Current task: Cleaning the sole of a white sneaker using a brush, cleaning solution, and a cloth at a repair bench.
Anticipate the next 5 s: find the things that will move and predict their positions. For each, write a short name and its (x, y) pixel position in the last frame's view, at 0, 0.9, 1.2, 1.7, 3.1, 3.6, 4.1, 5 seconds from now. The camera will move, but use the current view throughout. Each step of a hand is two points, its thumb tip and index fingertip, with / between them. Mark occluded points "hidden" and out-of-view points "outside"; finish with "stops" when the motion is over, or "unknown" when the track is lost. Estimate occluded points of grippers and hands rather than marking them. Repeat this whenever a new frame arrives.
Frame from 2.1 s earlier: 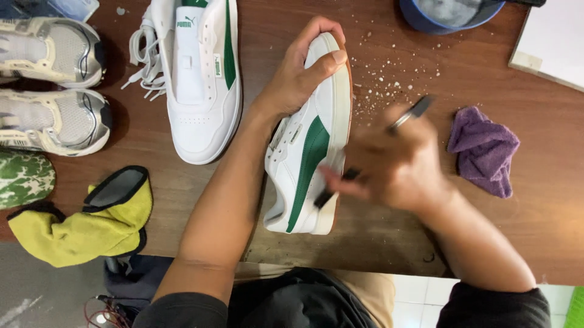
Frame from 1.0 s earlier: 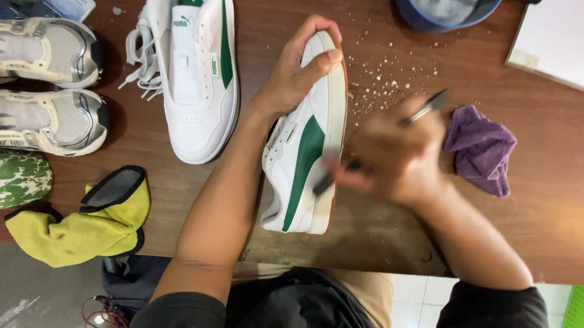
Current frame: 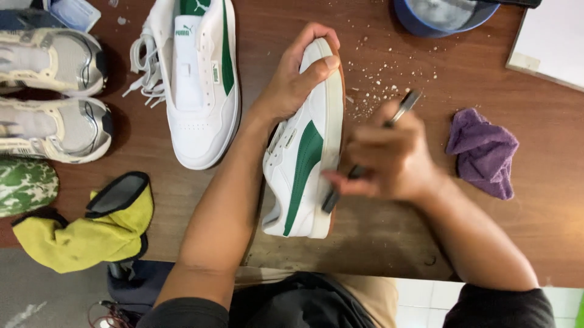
black cleaning brush: (370, 152) (362, 161) (356, 171) (384, 136) (389, 135) (369, 163) (397, 130) (387, 137)
right hand: (326, 164)/(364, 162) (317, 181)/(359, 176) (317, 182)/(356, 177) (329, 161)/(367, 157) (331, 158)/(370, 158) (323, 171)/(358, 174) (333, 149)/(375, 153) (333, 158)/(362, 156)

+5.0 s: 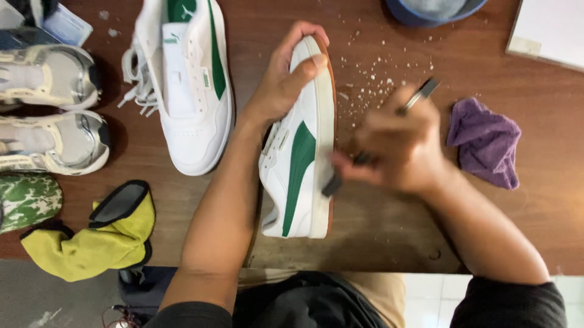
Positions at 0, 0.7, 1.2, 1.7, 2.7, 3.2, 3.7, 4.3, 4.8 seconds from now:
black cleaning brush: (380, 137) (396, 130) (361, 165) (393, 137) (362, 165) (403, 130) (372, 157) (368, 164) (388, 141)
right hand: (326, 161)/(356, 157) (332, 151)/(376, 152) (312, 179)/(357, 176) (335, 146)/(372, 151) (320, 165)/(345, 169) (334, 140)/(375, 148) (317, 166)/(364, 163) (316, 171)/(360, 166) (324, 151)/(373, 155)

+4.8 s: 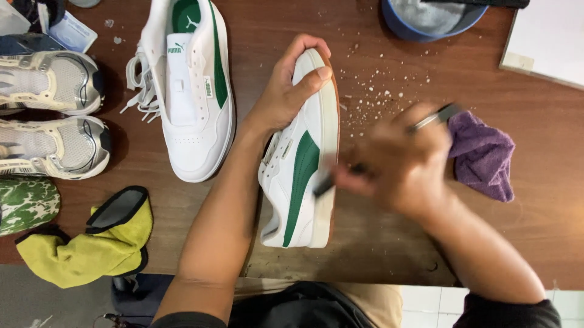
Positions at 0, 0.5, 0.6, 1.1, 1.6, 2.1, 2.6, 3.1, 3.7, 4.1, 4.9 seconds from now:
white sneaker with green stripe: (303, 154) (303, 153) (302, 152) (300, 152) (301, 154) (303, 154) (301, 175) (273, 188) (273, 195) (273, 202) (281, 203)
black cleaning brush: (385, 150) (394, 135) (391, 140) (391, 131) (353, 184) (384, 142) (400, 194) (401, 162) (405, 159) (374, 192) (396, 173)
left hand: (327, 69)/(328, 57) (325, 70)/(327, 59) (324, 69)/(326, 57) (323, 69)/(325, 57) (323, 69)/(326, 57) (325, 69)/(325, 57) (297, 89)/(283, 59) (228, 108)/(209, 90) (229, 115)/(207, 96) (224, 128)/(205, 112) (225, 135)/(206, 120)
right hand: (322, 160)/(371, 164) (332, 151)/(370, 158) (330, 154)/(375, 157) (336, 157)/(373, 159) (320, 187)/(352, 187) (335, 158)/(373, 161) (366, 183)/(393, 198) (359, 154)/(389, 172) (363, 150)/(394, 170) (353, 167)/(385, 194) (355, 161)/(387, 184)

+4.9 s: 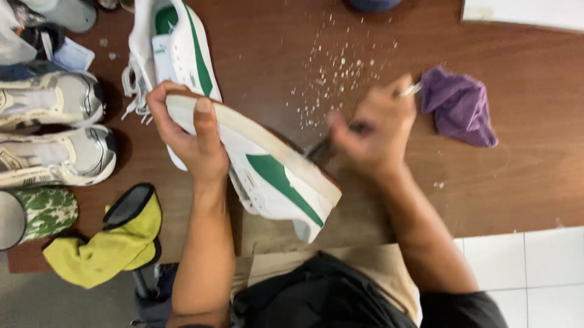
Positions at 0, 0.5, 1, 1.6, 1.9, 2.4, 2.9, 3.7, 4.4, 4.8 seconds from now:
white sneaker with green stripe: (261, 163) (257, 171) (260, 169) (259, 174) (261, 173) (259, 175) (257, 169) (261, 171) (248, 174) (240, 180)
black cleaning brush: (363, 125) (362, 117) (357, 125) (365, 121) (364, 123) (364, 122) (359, 123) (358, 128) (454, 129) (312, 209)
purple cloth: (458, 107) (458, 107) (458, 107) (458, 107) (458, 107) (458, 107) (458, 107) (458, 107) (442, 103) (284, 169)
left hand: (199, 102)/(183, 96) (200, 106)/(183, 100) (200, 114)/(180, 104) (202, 112)/(182, 104) (198, 114)/(177, 99) (201, 116)/(181, 105) (199, 116)/(176, 103) (204, 112)/(181, 100) (194, 111)/(189, 91) (188, 117)/(183, 96)
right hand: (324, 119)/(359, 138) (328, 112)/(356, 132) (320, 122)/(355, 140) (327, 115)/(357, 135) (324, 116)/(359, 135) (326, 118)/(358, 140) (320, 121)/(357, 141) (325, 118)/(353, 135) (451, 131)/(456, 108) (291, 190)/(291, 153)

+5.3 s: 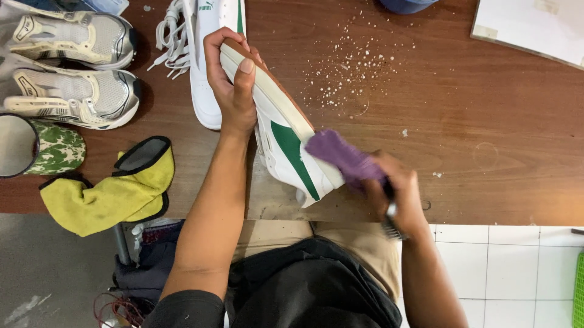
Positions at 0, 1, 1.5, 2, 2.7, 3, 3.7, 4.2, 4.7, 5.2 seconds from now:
white sneaker with green stripe: (283, 129) (285, 124) (283, 124) (287, 124) (292, 121) (296, 116) (313, 103) (366, 108) (386, 99) (345, 95)
black cleaning brush: (391, 199) (362, 208) (354, 204) (373, 217) (406, 172) (407, 191) (360, 188) (410, 211) (398, 201) (360, 203)
purple cloth: (343, 157) (350, 154) (330, 146) (353, 163) (407, 128) (442, 116) stops
left hand: (250, 59)/(241, 40) (256, 49)/(247, 37) (255, 51)/(246, 38) (258, 53)/(248, 37) (261, 48)/(255, 30) (250, 58)/(257, 20) (255, 66)/(246, 22) (324, 125)/(294, 53) (344, 117)/(330, 57) (325, 91)/(346, 84)
right hand: (371, 179)/(360, 164) (347, 166)/(356, 158) (332, 180)/(340, 161) (357, 187)/(372, 176) (402, 138)/(425, 120) (399, 168)/(430, 140) (345, 177)/(383, 140) (405, 179)/(438, 139) (396, 169)/(438, 155) (348, 185)/(359, 172)

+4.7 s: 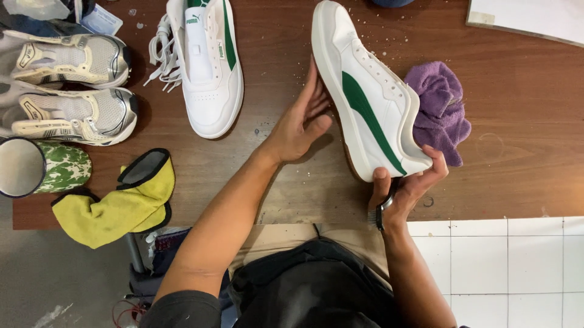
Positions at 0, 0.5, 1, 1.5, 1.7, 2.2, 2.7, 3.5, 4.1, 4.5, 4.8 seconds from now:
white sneaker with green stripe: (368, 98) (329, 96) (314, 100) (299, 100) (299, 100) (298, 83) (308, 89) (309, 91) (297, 96) (289, 103) (297, 101)
black cleaning brush: (388, 200) (351, 204) (350, 214) (352, 209) (352, 208) (352, 204) (346, 202) (346, 202) (351, 205) (359, 206) (362, 197)
left hand: (325, 120)/(311, 60) (309, 94)/(333, 84) (291, 82)/(308, 85) (283, 76)/(304, 79) (277, 72)/(298, 74) (268, 67)/(292, 67) (282, 75)/(295, 87) (286, 72)/(307, 84) (271, 76)/(294, 86) (264, 80)/(286, 86) (276, 81)/(293, 95)
right hand: (383, 169)/(426, 150) (339, 186)/(347, 173) (332, 190)/(333, 187) (335, 183)/(338, 186) (336, 182)/(338, 185) (334, 182)/(337, 178) (328, 180)/(331, 178) (326, 180)/(330, 180) (331, 183)/(334, 183) (338, 180)/(338, 182) (343, 171)/(343, 170)

